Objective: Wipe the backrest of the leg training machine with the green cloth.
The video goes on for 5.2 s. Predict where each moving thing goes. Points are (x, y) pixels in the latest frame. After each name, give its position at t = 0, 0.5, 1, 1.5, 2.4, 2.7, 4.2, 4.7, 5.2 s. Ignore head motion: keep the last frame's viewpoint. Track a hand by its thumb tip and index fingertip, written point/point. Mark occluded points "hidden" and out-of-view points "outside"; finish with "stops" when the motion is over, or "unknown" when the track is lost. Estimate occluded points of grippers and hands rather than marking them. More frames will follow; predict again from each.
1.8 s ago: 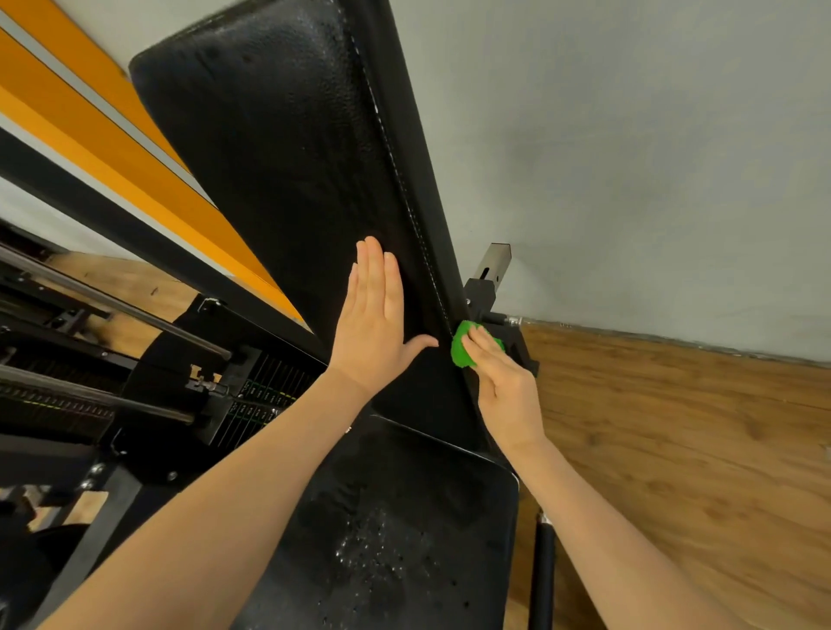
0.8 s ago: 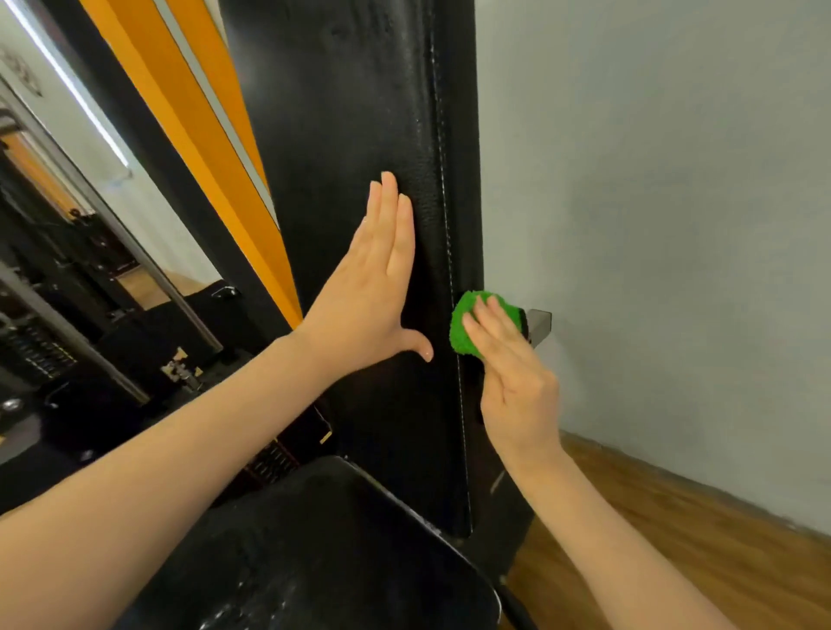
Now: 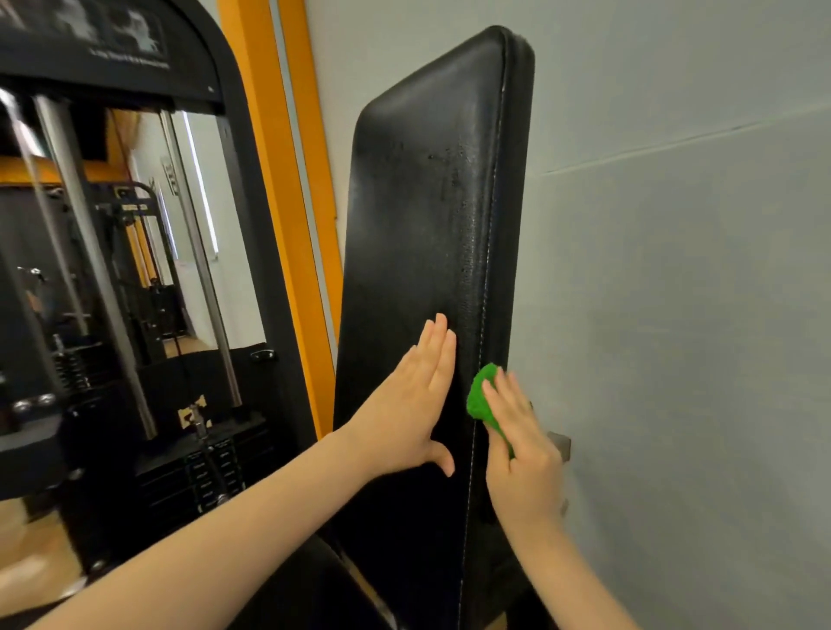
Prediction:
green cloth: (483, 395) (484, 216) (477, 471) (481, 521) (475, 596) (478, 559) (419, 382) (431, 436) (433, 611)
left hand: (466, 459)/(448, 325) (465, 458)/(441, 333) (461, 471)/(432, 351) (452, 492)/(429, 356) (432, 549)/(423, 426) (432, 550)/(425, 426) (406, 564)/(384, 448) stops
right hand: (488, 424)/(491, 377) (524, 236)/(485, 208) (489, 492)/(463, 450) (483, 548)/(485, 501) (490, 629)/(475, 579) (485, 592)/(483, 543) (419, 416)/(408, 395) (427, 474)/(411, 453) outside

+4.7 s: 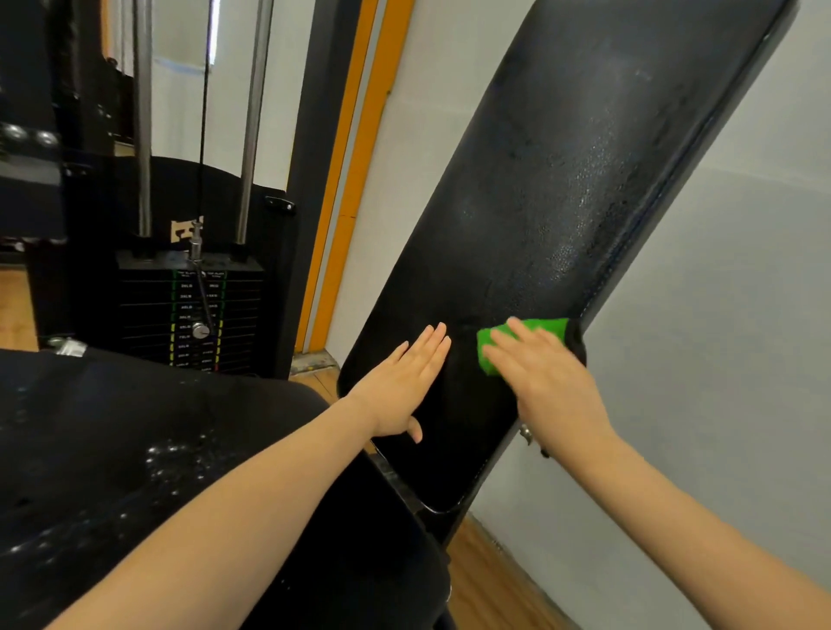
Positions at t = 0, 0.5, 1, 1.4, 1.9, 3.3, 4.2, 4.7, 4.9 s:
green cloth: (526, 338) (438, 475) (587, 277) (533, 321) (497, 346) (478, 438) (484, 489) (439, 510) (446, 519)
left hand: (426, 429)/(447, 331) (427, 433)/(446, 335) (431, 440)/(449, 336) (432, 436)/(447, 333) (432, 436)/(443, 335) (430, 456)/(424, 348) (430, 457)/(423, 348) (391, 451)/(385, 377) (345, 457)/(323, 394)
right hand: (516, 367)/(492, 346) (441, 546)/(416, 519) (573, 303)/(552, 281) (532, 340)/(502, 325) (487, 393)/(474, 372) (465, 491)/(446, 459) (477, 516)/(467, 480) (444, 595)/(411, 543) (453, 556)/(408, 503)

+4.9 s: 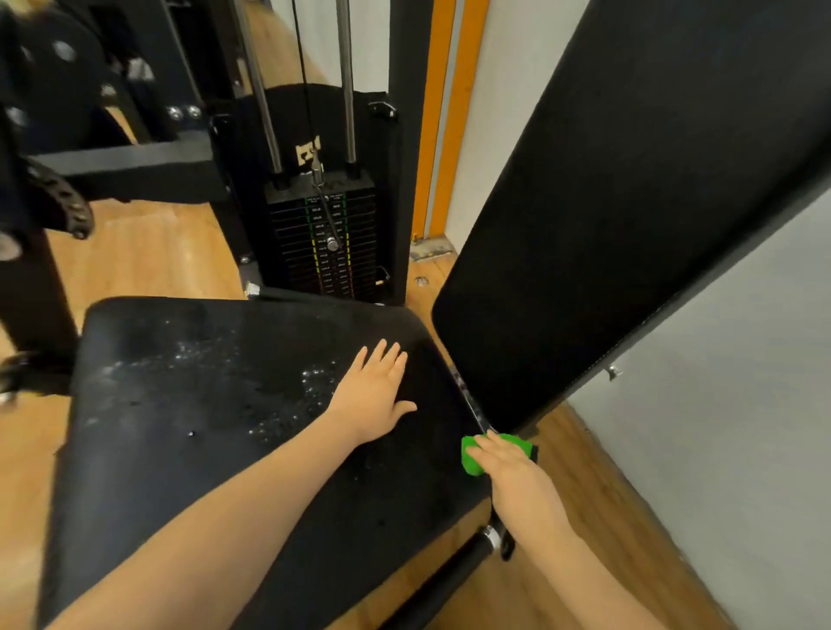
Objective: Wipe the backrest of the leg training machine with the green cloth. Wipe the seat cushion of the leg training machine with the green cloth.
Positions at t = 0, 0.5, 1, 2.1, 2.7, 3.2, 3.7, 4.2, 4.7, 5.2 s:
green cloth: (491, 449) (364, 418) (381, 363) (401, 327) (431, 408) (407, 346) (474, 477) (465, 465) (427, 412) (403, 389)
left hand: (417, 398)/(404, 344) (160, 400)/(131, 349) (188, 379)/(160, 333) (195, 379)/(167, 353) (183, 456)/(154, 429) (177, 512)/(145, 482) (182, 510)/(149, 469) (181, 510)/(149, 473) stops
right hand: (492, 475)/(463, 433) (388, 428)/(365, 392) (397, 371)/(388, 352) (416, 345)/(402, 319) (448, 429)/(433, 394) (426, 368)/(406, 339) (495, 514)/(476, 467) (477, 496)/(460, 457) (430, 441)/(423, 406) (415, 399)/(412, 380)

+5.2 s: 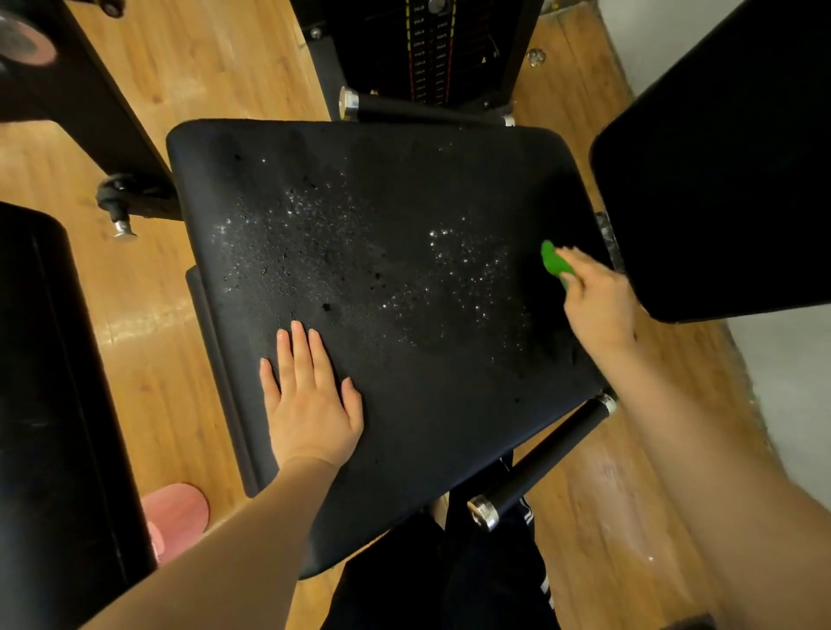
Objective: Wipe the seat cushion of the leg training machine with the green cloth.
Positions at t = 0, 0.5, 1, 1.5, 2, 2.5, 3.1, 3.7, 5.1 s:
green cloth: (554, 260) (510, 130) (551, 240) (594, 370) (547, 247) (494, 135) (526, 233) (571, 367) (473, 151)
left hand: (343, 375)/(304, 337) (339, 378)/(300, 339) (344, 374)/(301, 336) (370, 414)/(315, 385) (371, 407)/(312, 386) stops
right hand: (570, 276)/(567, 249) (524, 152)/(501, 123) (566, 267)/(536, 236) (612, 399)/(576, 360) (591, 255)/(551, 231) (516, 154)/(484, 122) (544, 256)/(509, 219) (603, 432)/(549, 384) (516, 159)/(471, 133)

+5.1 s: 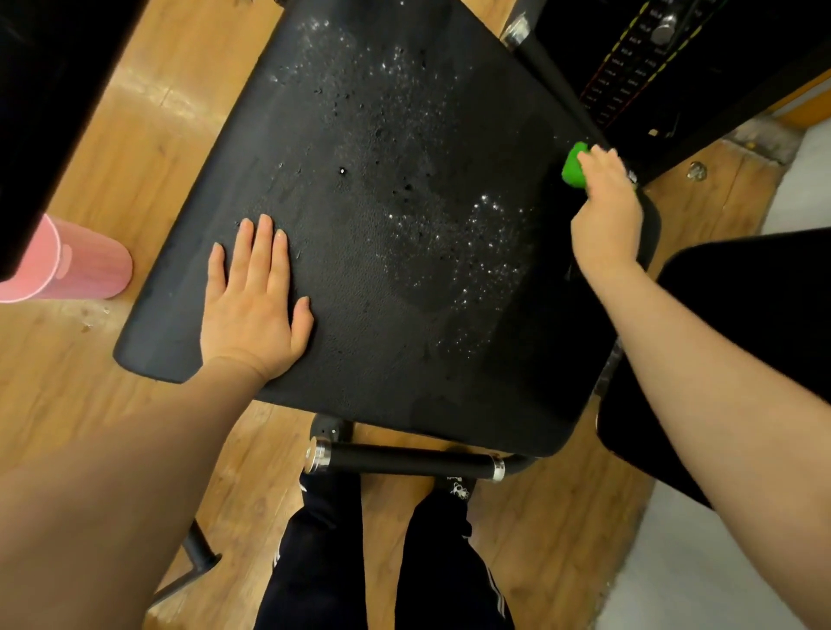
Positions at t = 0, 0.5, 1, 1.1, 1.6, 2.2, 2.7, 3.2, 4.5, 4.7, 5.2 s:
green cloth: (578, 165) (579, 165) (503, 328) (494, 353) (477, 389) (442, 389) (523, 204) (475, 377) (421, 390) (375, 386) (476, 318)
right hand: (607, 203)/(590, 148) (588, 200)/(579, 141) (474, 363)/(476, 320) (465, 391)/(463, 347) (460, 423)/(445, 386) (450, 416)/(410, 401) (535, 233)/(511, 186) (461, 436)/(441, 373) (418, 417)/(385, 382) (382, 422)/(342, 403) (487, 344)/(458, 309)

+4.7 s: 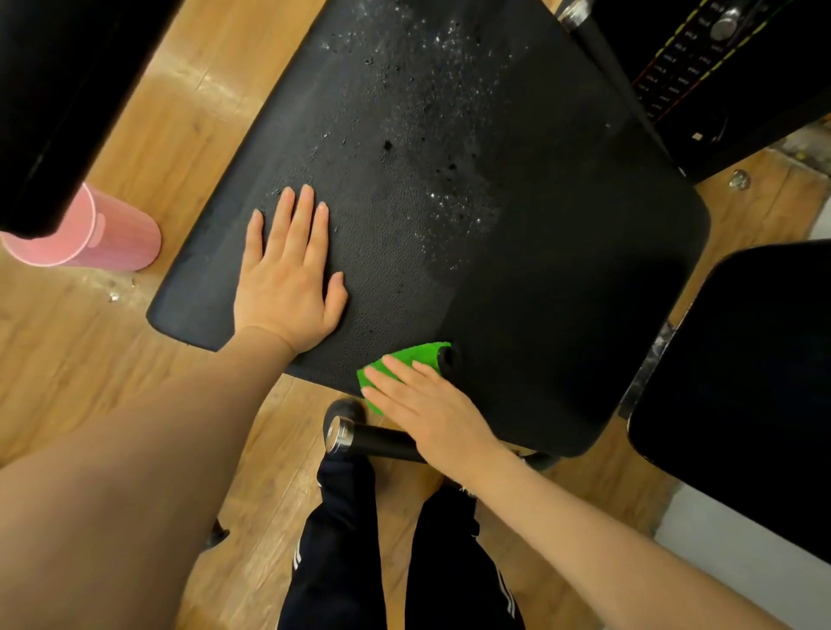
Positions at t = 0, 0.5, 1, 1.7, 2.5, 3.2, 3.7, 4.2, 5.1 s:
green cloth: (404, 369) (513, 307) (462, 316) (605, 101) (620, 104) (598, 88) (576, 131) (608, 64) (582, 57)
right hand: (408, 406)/(368, 384) (523, 335)/(495, 296) (454, 340)/(432, 303) (612, 124)/(610, 78) (620, 129)/(626, 82) (625, 119)/(615, 64) (541, 172)/(563, 118) (609, 92)/(622, 35) (588, 67)/(593, 26)

